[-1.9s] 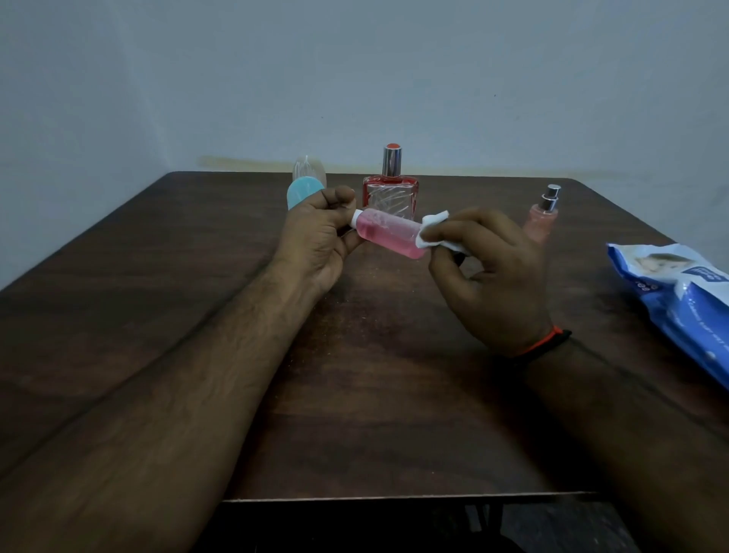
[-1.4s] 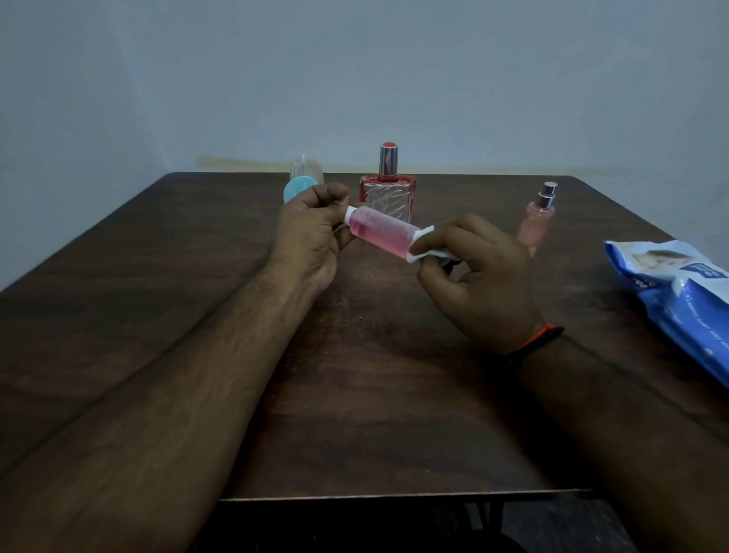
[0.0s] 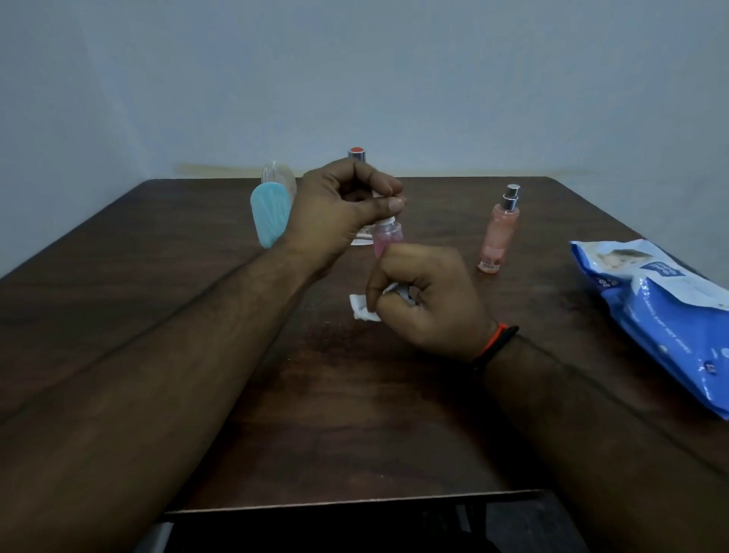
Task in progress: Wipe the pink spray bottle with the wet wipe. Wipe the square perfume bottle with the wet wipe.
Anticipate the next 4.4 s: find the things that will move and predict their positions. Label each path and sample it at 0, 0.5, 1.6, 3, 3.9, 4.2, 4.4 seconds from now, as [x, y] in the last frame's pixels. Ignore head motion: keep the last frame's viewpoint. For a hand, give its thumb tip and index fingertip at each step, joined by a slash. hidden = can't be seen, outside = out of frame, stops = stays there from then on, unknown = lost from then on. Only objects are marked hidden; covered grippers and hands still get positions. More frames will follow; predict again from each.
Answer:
pink spray bottle with white nozzle: [388, 237] [451, 216] [461, 201] stops
white wet wipe: [368, 306] [375, 323] [387, 296] [410, 238] [367, 220] [371, 218] [391, 213]
square red-edged glass perfume bottle: [361, 233] [361, 233] [361, 233] [365, 211] [356, 273] [359, 272] [362, 270]
left hand: [395, 210]/[383, 196] [463, 186]/[457, 172] [453, 173]/[451, 140] [374, 163]/[357, 156] [364, 200]/[355, 206] stops
right hand: [379, 283]/[371, 297] [377, 308]/[382, 316] [393, 282]/[394, 293] [421, 246]/[410, 238] [379, 254]/[363, 230] [384, 244]/[374, 222] [397, 238]/[382, 219]

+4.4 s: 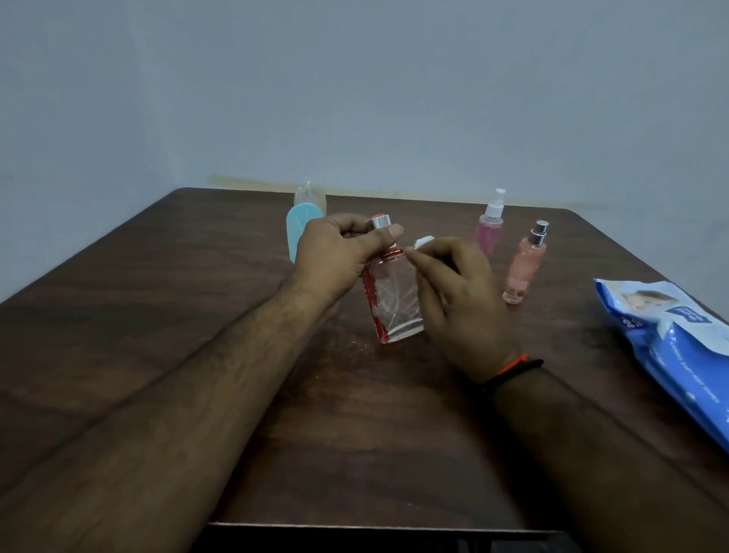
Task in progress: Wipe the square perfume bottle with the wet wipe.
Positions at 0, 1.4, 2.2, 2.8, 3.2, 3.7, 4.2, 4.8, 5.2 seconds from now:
white wet wipe: [424, 243] [372, 304] [419, 286] [413, 248] [363, 240] [391, 206] [385, 199] [393, 204] [383, 226]
square red-edged glass perfume bottle: [394, 296] [380, 285] [378, 289] [388, 290] [352, 260] [357, 266] [370, 276] [364, 270] [362, 276]
left hand: [398, 229]/[386, 234] [380, 229]/[370, 235] [366, 225]/[362, 235] [383, 220]/[380, 228] [366, 199]/[363, 198] [368, 212]/[367, 200] [372, 214]/[378, 205] [384, 236]/[375, 209] [378, 265]/[372, 231]
right hand: [428, 267]/[414, 247] [381, 312]/[374, 304] [426, 296]/[426, 294] [420, 260]/[412, 249] [375, 243]/[368, 244] [396, 214]/[388, 208] [386, 211]/[386, 196] [395, 217]/[397, 203] [389, 235]/[382, 227]

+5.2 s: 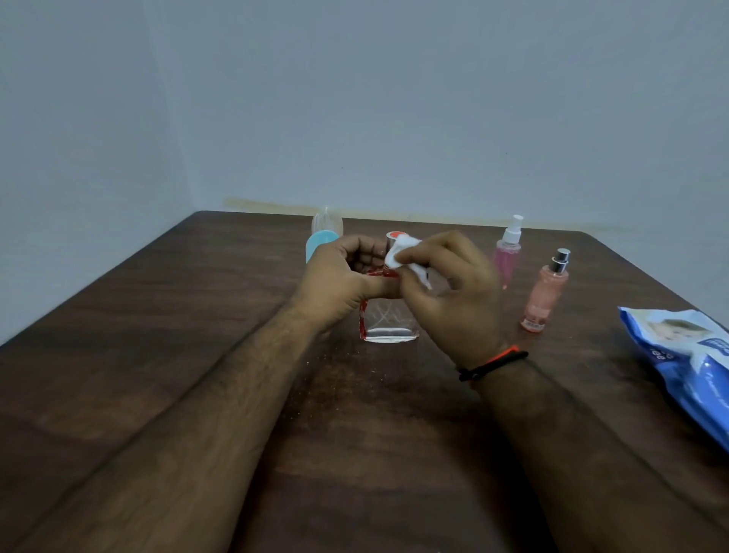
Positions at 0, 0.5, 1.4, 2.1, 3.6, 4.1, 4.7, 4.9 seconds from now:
white wet wipe: [404, 254] [396, 240] [420, 263] [416, 269] [374, 280] [381, 279] [388, 260] [362, 273]
square red-edged glass perfume bottle: [388, 308] [392, 309] [401, 306] [396, 309] [374, 289] [360, 274] [363, 271] [347, 262]
left hand: [398, 292]/[392, 258] [405, 293]/[400, 260] [411, 292]/[385, 254] [387, 264]/[401, 249] [360, 239]/[365, 237] [341, 227]/[345, 231] [340, 222]/[345, 228] [325, 217]/[331, 221]
right hand: [411, 263]/[404, 255] [406, 244]/[397, 227] [425, 253]/[410, 263] [422, 262]/[423, 266] [381, 288]/[376, 280] [387, 285]/[380, 281] [415, 267]/[394, 253] [394, 283]/[370, 268]

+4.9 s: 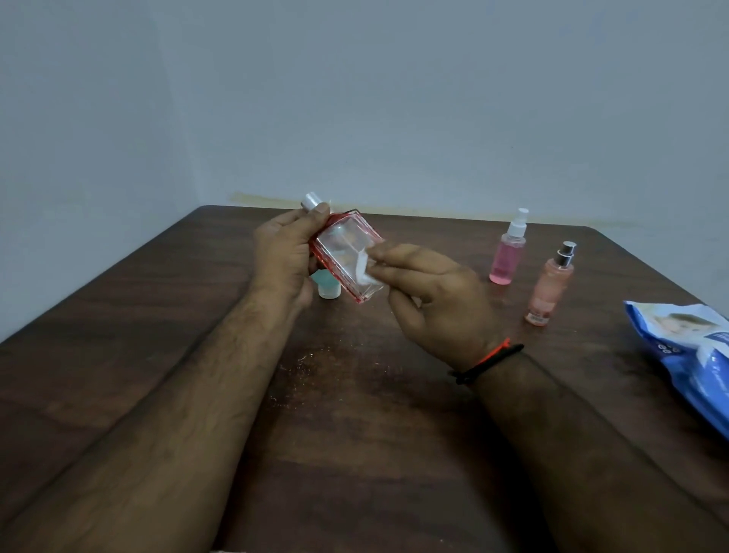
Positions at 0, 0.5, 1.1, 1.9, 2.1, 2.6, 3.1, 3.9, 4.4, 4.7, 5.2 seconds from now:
white wet wipe: [366, 266] [356, 274] [367, 253] [408, 224] [374, 246] [378, 247] [412, 235] [407, 228] [404, 247] [413, 234] [410, 234]
square red-edged glass perfume bottle: [351, 255] [344, 249] [339, 241] [350, 232] [347, 231] [348, 231] [357, 228] [384, 270] [380, 269] [403, 288] [404, 293]
left hand: [329, 211]/[335, 215] [317, 209]/[323, 214] [307, 203]/[316, 211] [319, 204]/[324, 209] [313, 203]/[319, 211] [314, 205]/[322, 212] [315, 194]/[327, 185] [390, 263]/[384, 214] [398, 245]/[367, 211] [421, 270]/[402, 233] [406, 248]/[410, 227]
right hand: [398, 276]/[373, 261] [377, 281]/[365, 268] [388, 264]/[378, 249] [414, 240]/[414, 227] [382, 259]/[383, 250] [387, 260]/[386, 251] [417, 241]/[417, 227] [420, 239]/[416, 219] [410, 255]/[405, 239] [425, 247]/[417, 228] [427, 250]/[410, 233]

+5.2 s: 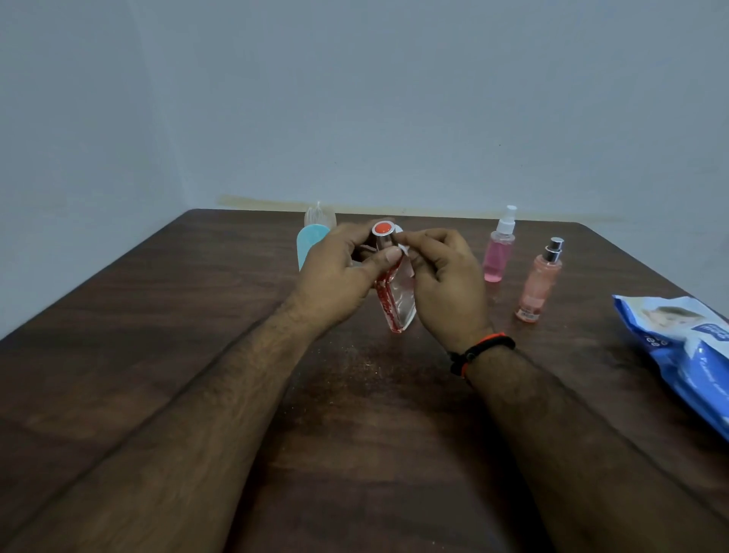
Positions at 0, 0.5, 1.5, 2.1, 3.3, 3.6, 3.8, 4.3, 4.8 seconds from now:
white wet wipe: [399, 231] [402, 233] [409, 237] [372, 284] [454, 262] [462, 256] [460, 254] [450, 251] [408, 262]
square red-edged glass perfume bottle: [394, 291] [392, 308] [377, 304] [365, 297] [414, 277] [441, 267] [442, 265] [413, 250] [413, 250]
left hand: [394, 246]/[398, 225] [390, 247]/[405, 230] [404, 249]/[382, 237] [376, 238]/[369, 239] [404, 236]/[402, 215] [424, 232]/[422, 211] [425, 231]/[423, 209] [399, 240]/[387, 202] [318, 310]/[303, 262]
right hand: [416, 248]/[399, 231] [418, 254]/[400, 239] [418, 250]/[405, 241] [373, 292]/[373, 292] [459, 261]/[457, 261] [465, 258]/[464, 255] [462, 254]/[461, 253] [450, 255]/[449, 254] [411, 265]/[407, 264]

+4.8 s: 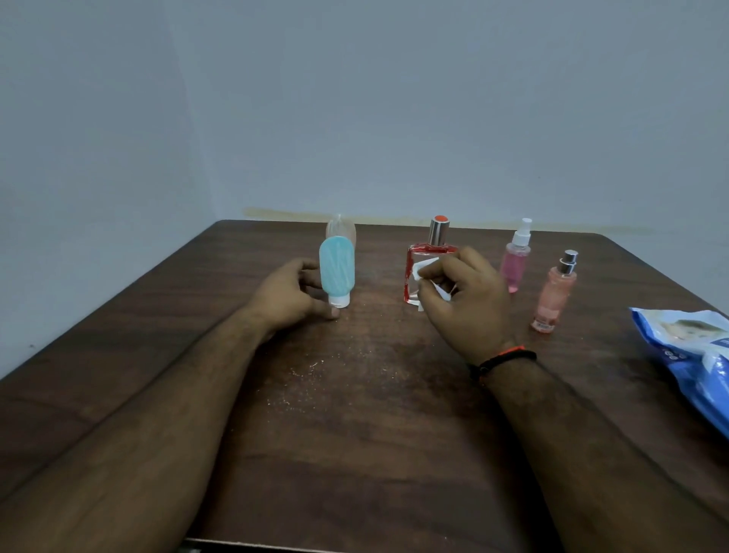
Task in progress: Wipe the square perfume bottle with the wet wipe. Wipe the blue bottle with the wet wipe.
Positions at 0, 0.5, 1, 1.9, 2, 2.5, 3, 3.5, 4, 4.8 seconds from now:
white wet wipe: [424, 274] [397, 279] [363, 287] [375, 270] [401, 248] [369, 283] [376, 274] [414, 237] [374, 263] [358, 280]
light blue squeeze bottle: [337, 268] [353, 268] [372, 262] [380, 282] [386, 287] [371, 259] [363, 250] [392, 274] [382, 275] [382, 264]
left hand: [338, 318]/[324, 271] [377, 311]/[357, 278] [378, 326]/[380, 308] [390, 329]/[388, 302] [396, 334]/[392, 301] [379, 317]/[381, 292] [382, 301]/[382, 282] [407, 329]/[397, 295] [390, 320]/[374, 298] [376, 292]/[358, 271]
right hand: [427, 276]/[424, 275] [399, 285]/[397, 278] [376, 293]/[367, 283] [392, 276]/[383, 267] [417, 259]/[407, 245] [390, 283]/[376, 275] [397, 281]/[385, 272] [436, 253]/[425, 236] [391, 281]/[374, 265] [376, 289]/[364, 274]

